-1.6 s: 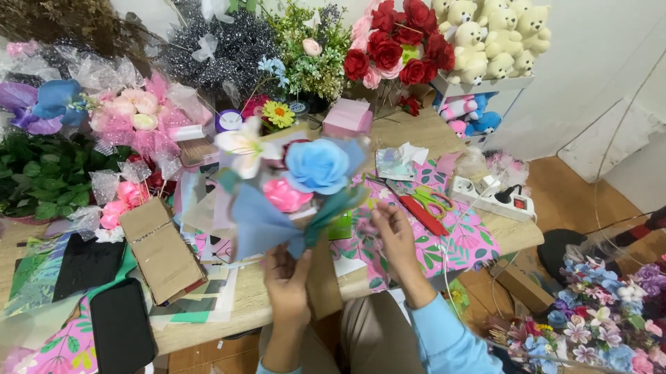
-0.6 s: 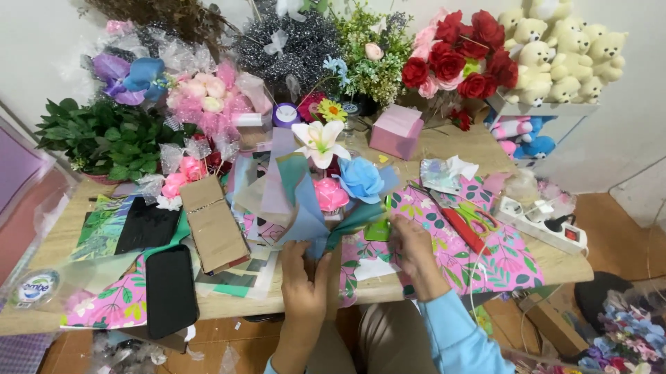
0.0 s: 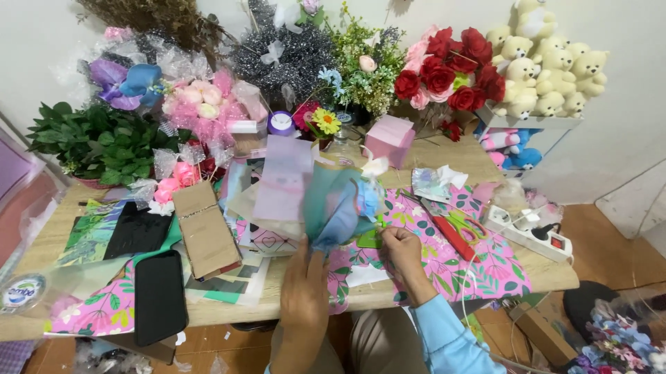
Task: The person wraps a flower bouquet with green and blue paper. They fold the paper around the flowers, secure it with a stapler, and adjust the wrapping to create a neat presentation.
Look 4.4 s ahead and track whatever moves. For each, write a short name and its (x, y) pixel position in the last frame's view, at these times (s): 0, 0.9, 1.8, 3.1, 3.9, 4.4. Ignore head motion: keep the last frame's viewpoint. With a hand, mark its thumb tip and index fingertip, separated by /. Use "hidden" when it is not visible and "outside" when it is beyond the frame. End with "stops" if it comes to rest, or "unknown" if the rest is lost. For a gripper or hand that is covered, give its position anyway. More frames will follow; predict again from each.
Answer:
wrapped bouquet with white lily and blue rose: (343, 205) (368, 219) (366, 224) (342, 186) (362, 186) (358, 186)
left hand: (327, 265)/(321, 259) (332, 278)/(331, 261) (341, 285)/(334, 268) (337, 244)/(323, 232) (349, 250)/(335, 226) (350, 255)/(337, 238)
right hand: (381, 232)/(386, 242) (436, 220)/(446, 206) (405, 224)/(434, 178) (365, 256)/(359, 251) (358, 242)/(351, 235) (352, 240)/(363, 234)

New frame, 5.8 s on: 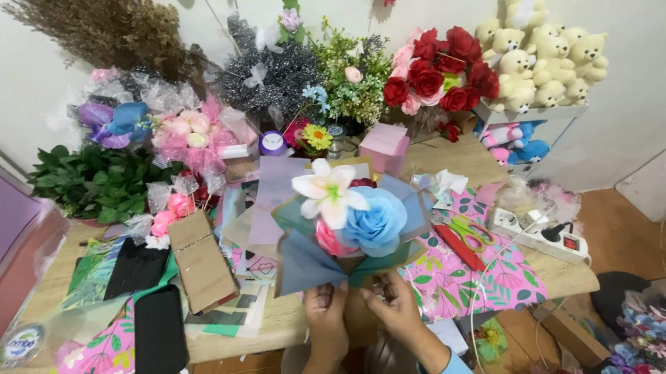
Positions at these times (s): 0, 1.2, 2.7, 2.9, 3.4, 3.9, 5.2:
wrapped bouquet with white lily and blue rose: (349, 229) (324, 174) (336, 171) (335, 174) (352, 170) (343, 172) (341, 178)
left hand: (343, 283)/(337, 282) (323, 218)/(314, 205) (327, 229)/(322, 218) (338, 231)/(323, 218) (343, 234)/(325, 217) (345, 236)/(325, 217) (348, 236)/(324, 218)
right hand: (364, 291)/(369, 279) (384, 286)/(380, 288) stops

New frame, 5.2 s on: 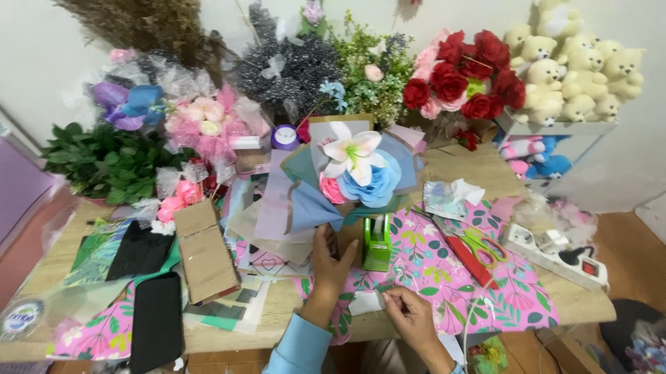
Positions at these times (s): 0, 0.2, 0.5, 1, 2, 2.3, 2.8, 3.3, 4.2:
black paper sheet: (140, 249) (140, 249) (140, 249) (140, 249) (86, 244) (171, 235) (228, 237) (234, 248) (234, 248)
leaf-patterned translucent sheet: (96, 253) (96, 253) (96, 253) (96, 253) (96, 253) (96, 253) (96, 253) (96, 253) (78, 269)
left hand: (354, 242)/(331, 220) (348, 242)/(323, 224) (292, 268)/(281, 254) (186, 284)/(167, 268) (42, 270)/(52, 275) (180, 277)/(176, 259) (265, 253)/(271, 238) (172, 268)/(161, 266) (133, 251)/(131, 244)
right hand: (386, 297)/(384, 296) (405, 286)/(400, 289) (408, 284)/(405, 288) (398, 281)/(397, 283) (395, 283)/(394, 284) (394, 285)/(394, 286) (393, 285)/(393, 287) stops

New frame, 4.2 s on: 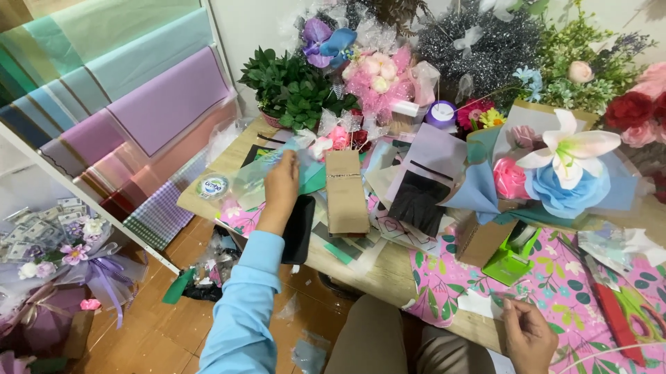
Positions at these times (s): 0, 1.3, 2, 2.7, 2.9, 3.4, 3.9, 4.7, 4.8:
green paper sheet: (311, 180) (341, 141) (424, 175) (418, 232) stops
leaf-patterned translucent sheet: (265, 166) (270, 171) (270, 171) (279, 158) (288, 144) (400, 123) (417, 173) (410, 175) (410, 175)
light blue translucent paper sheet: hidden hidden hidden hidden hidden (290, 166) (290, 166) (272, 142) (266, 140)
left hand: (294, 168)/(294, 163) (305, 108)/(307, 106) (381, 163)/(394, 148) (293, 185)/(296, 171) (293, 173)/(300, 156) (390, 156)/(379, 133) (362, 178)/(356, 177) (252, 160)/(248, 157) (251, 169)/(244, 166)
right hand: (508, 305)/(507, 304) (504, 309)/(503, 303) (499, 309)/(498, 302) (492, 299)/(488, 297) stops

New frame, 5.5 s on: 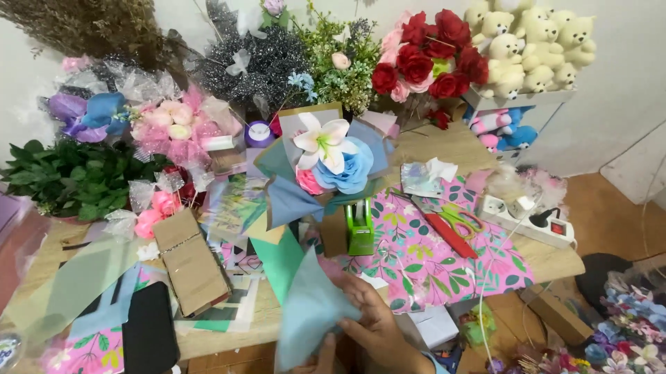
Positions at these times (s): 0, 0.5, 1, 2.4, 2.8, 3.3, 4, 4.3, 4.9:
light blue translucent paper sheet: (310, 310) (334, 287) (327, 295) (351, 295) (342, 293) (385, 276) (387, 285) (400, 276) (393, 294)
left hand: (330, 334)/(315, 322) (320, 320)/(317, 304) (299, 310)/(300, 296) (383, 359)/(336, 280) (308, 292)/(309, 286) (405, 358)/(391, 276) (315, 285)/(328, 271) (313, 287)/(318, 280) (321, 272)/(316, 258)
right hand: (340, 319)/(344, 274) (379, 303)/(385, 273) (363, 310)/(363, 296) (380, 308)/(371, 279) (389, 274)/(393, 247) (392, 328)/(397, 277) (420, 282)/(417, 265) (431, 263)/(427, 252) (423, 272)/(420, 263)

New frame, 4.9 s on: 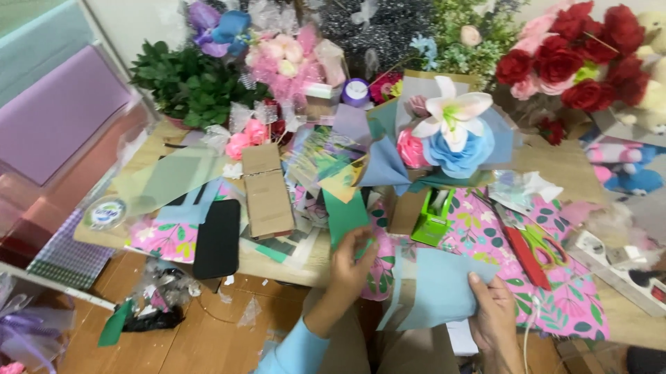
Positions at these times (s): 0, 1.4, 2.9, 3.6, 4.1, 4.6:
wrapped bouquet with white lily and blue rose: (437, 143) (438, 130) (451, 143) stops
light blue translucent paper sheet: (437, 288) (433, 289) (429, 305) (429, 270) (430, 281) (431, 287)
left hand: (375, 244)/(372, 229) (409, 202)/(399, 183) (437, 327)/(400, 239) (453, 315)/(442, 265) (419, 268)/(417, 268) (420, 275)/(411, 283)
right hand: (473, 277)/(471, 268) (476, 282)/(470, 270) (450, 308)/(429, 282) (431, 297)/(437, 286) (456, 287)/(460, 263) (452, 289)/(465, 265)

